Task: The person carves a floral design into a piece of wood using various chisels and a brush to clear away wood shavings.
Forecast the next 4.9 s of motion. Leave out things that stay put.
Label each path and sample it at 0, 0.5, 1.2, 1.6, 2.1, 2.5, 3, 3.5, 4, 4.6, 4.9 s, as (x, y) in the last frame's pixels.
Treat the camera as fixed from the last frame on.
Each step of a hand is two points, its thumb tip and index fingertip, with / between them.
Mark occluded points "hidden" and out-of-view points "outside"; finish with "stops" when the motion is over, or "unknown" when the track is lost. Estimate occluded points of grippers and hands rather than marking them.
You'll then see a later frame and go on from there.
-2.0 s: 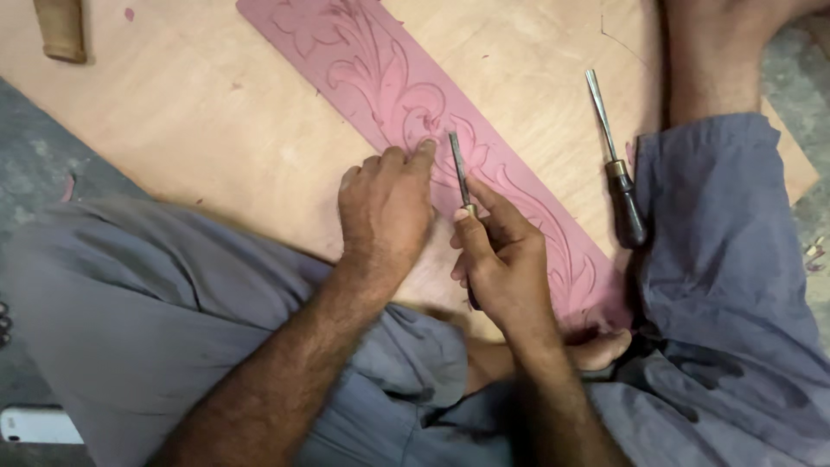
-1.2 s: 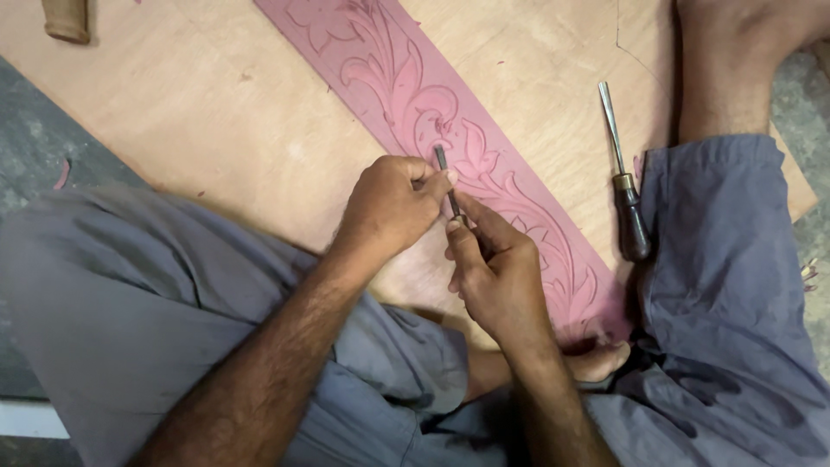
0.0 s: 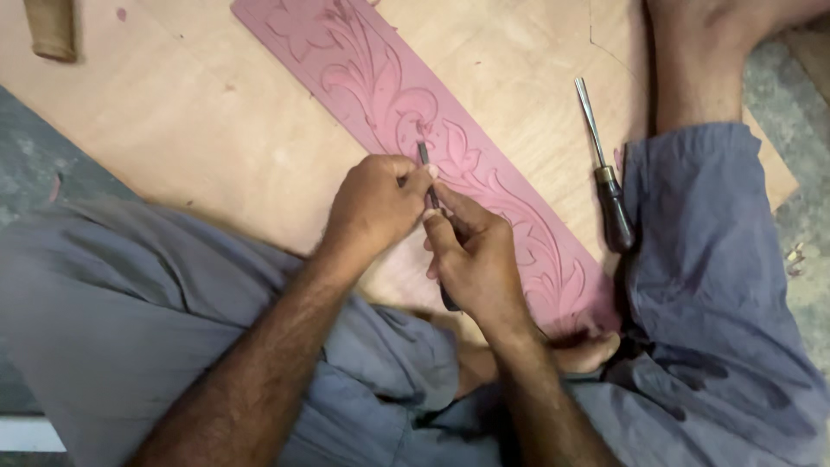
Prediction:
chisel with black handle and brass ferrule: (436, 213) (436, 218) (420, 215) (416, 217) (407, 217) (406, 217) (404, 216) (402, 212) (409, 208) (414, 216) (428, 226)
left hand: (427, 169)/(420, 193) (433, 173)/(422, 195) (421, 165)/(414, 189) (421, 168)/(412, 186) (416, 168)/(406, 187) (409, 167)/(402, 186) (414, 165)/(406, 184) (415, 161)/(409, 178) (419, 155)/(415, 177) (421, 165)/(409, 187) (426, 169)/(423, 188)
right hand: (427, 215)/(429, 181) (427, 218)/(428, 186) (411, 214)/(422, 178) (406, 217)/(420, 178) (399, 208)/(412, 173) (399, 214)/(414, 178) (395, 208)/(406, 169) (394, 208)/(407, 168) (400, 206)/(411, 167) (406, 209)/(416, 175) (407, 229)/(419, 185)

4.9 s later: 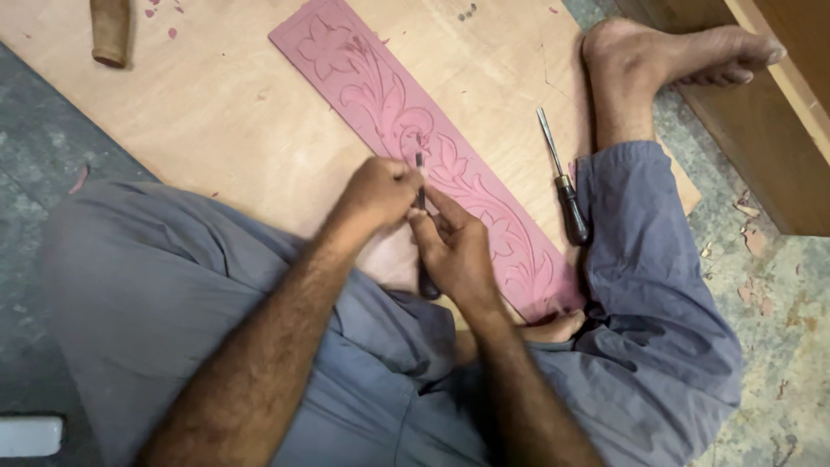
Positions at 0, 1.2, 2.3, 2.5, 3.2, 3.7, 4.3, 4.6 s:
chisel with black handle and brass ferrule: (423, 218) (461, 222) (467, 216) (450, 211) (436, 206) (474, 205) (458, 187) (457, 182)
left hand: (421, 174)/(416, 192) (425, 145)/(429, 136) (413, 161)/(424, 148) (413, 152)/(416, 148) (427, 174)/(414, 181) (443, 181)/(436, 190) (444, 169)/(445, 186) (442, 168)/(447, 183)
right hand: (411, 212)/(420, 182) (451, 224)/(454, 213) (468, 215)/(457, 216) (448, 210)/(441, 198) (447, 197)/(424, 188) (472, 202)/(454, 195) (455, 205)/(456, 182) (446, 190)/(452, 170)

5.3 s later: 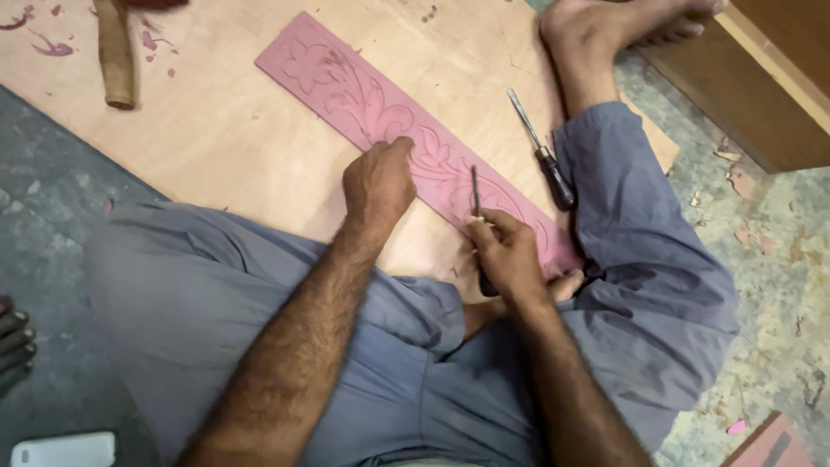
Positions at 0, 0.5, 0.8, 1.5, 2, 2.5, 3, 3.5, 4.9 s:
chisel with black handle and brass ferrule: (479, 221) (499, 230) (500, 227) (507, 226) (508, 228) (505, 228) (501, 222) (504, 221) (501, 159)
left hand: (405, 158)/(409, 143) (406, 163)/(407, 153) (403, 166)/(416, 147) (404, 169)/(413, 149) (418, 172)/(408, 152) (403, 166)/(402, 161) (361, 169)/(344, 176) (320, 224)/(300, 222) (439, 177)/(405, 116)
right hand: (472, 222)/(468, 215) (491, 230)/(485, 227) (491, 230)/(487, 225) (498, 227)/(492, 222) (500, 229)/(494, 224) (497, 229)/(491, 225) (492, 225)/(487, 222) (493, 220)/(488, 219) (491, 163)/(490, 157)

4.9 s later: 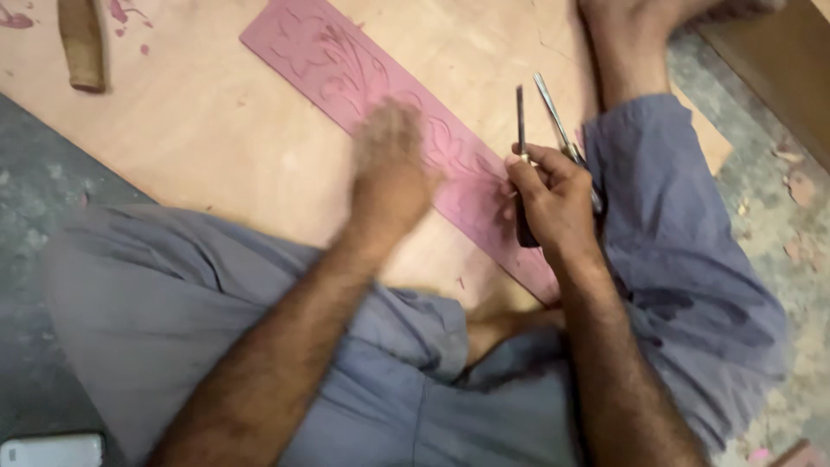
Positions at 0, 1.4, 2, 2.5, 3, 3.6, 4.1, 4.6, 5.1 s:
chisel with black handle and brass ferrule: (523, 157) (474, 173) (461, 188) (456, 191) (458, 175) (542, 129) (571, 130) (587, 144) (581, 148)
left hand: (449, 174)/(410, 102) (488, 205)/(482, 194) (350, 138)/(350, 147) (318, 132)/(285, 139) (434, 234)/(416, 243) (388, 182)/(357, 196) (288, 143)/(251, 140) (444, 206)/(440, 174) (455, 210)/(456, 179)
right hand: (510, 162)/(509, 153) (472, 196)/(463, 171) (451, 202)/(452, 175) (450, 204)/(448, 180) (457, 189)/(454, 175) (543, 140)/(540, 133) (571, 138)/(568, 128) (587, 154)/(583, 139) (582, 157)/(578, 145)

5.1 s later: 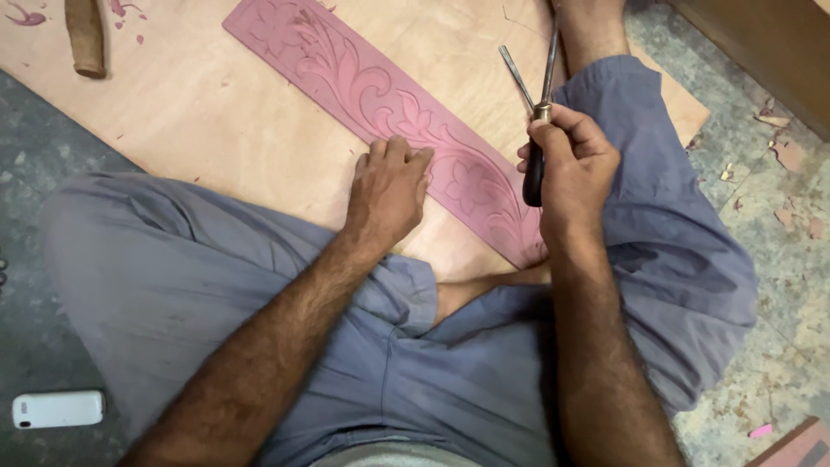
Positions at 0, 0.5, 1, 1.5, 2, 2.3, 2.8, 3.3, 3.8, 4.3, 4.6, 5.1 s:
chisel with black handle and brass ferrule: (541, 113) (520, 132) (374, 202) (425, 158) (428, 148) (436, 151) (439, 151) (439, 148) (604, 103) (566, 98) (575, 106) (560, 108)
wooden hand brush with red bristles: (84, 29) (84, 29) (84, 29) (84, 29) (84, 29) (84, 29) (84, 29) outside (337, 117) outside (166, 12) (125, 58)
left hand: (428, 183)/(427, 154) (432, 184)/(418, 163) (554, 331)/(552, 278) (482, 341)/(502, 298) (355, 349)/(418, 327) (274, 183)/(255, 181) (228, 70)/(217, 87) outside (283, 142)/(284, 124) (204, 75)/(200, 54) (139, 92)/(129, 63) (108, 148)/(99, 120)
right hand: (541, 121)/(538, 110) (521, 143)/(518, 130) (381, 219)/(377, 196) (425, 171)/(425, 156) (430, 159)/(426, 153) (438, 158)/(433, 152) (443, 160)/(437, 152) (442, 155)/(437, 147) (605, 106)/(601, 103) (566, 103)/(565, 95) (574, 110)/(573, 101) (560, 112)/(561, 103)

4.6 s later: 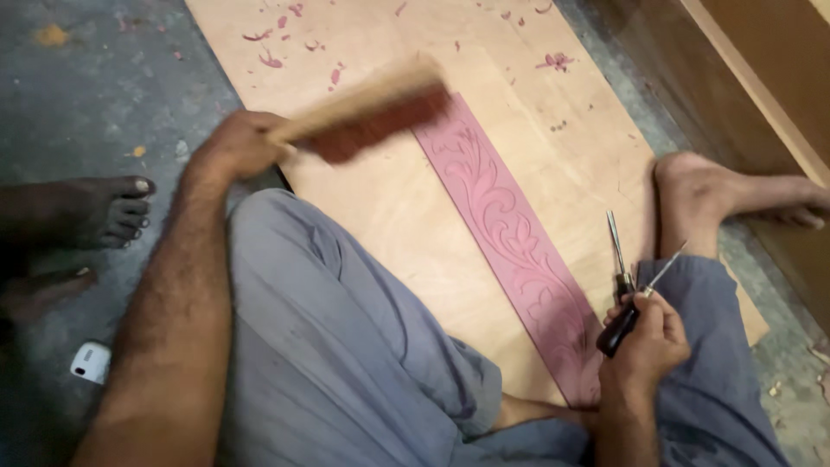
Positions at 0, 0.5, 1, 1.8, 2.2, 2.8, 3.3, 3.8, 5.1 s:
chisel with black handle and brass ferrule: (645, 294) (630, 291) (632, 293) (637, 292) (637, 286) (596, 279) (579, 283) (561, 281) (548, 269)
wooden hand brush with red bristles: (350, 114) (301, 131) (407, 193) (588, 207) outside (424, 18) (335, 35) (328, 37) (308, 66)
left hand: (292, 155)/(294, 132) (245, 187)/(247, 164) (340, 189)/(350, 169) (519, 216)/(529, 198) (368, 5)/(362, 5) (363, 83)/(364, 76) (316, 83)/(317, 97) (315, 71)/(303, 48) (469, 55)/(464, 60)
right hand: (644, 298)/(643, 289) (630, 294)/(632, 287) (633, 296)/(632, 288) (636, 297)/(635, 287) (637, 292)/(634, 281) (596, 287)/(596, 279) (576, 290)/(577, 281) (561, 288)/(559, 279) (547, 276)/(543, 270)

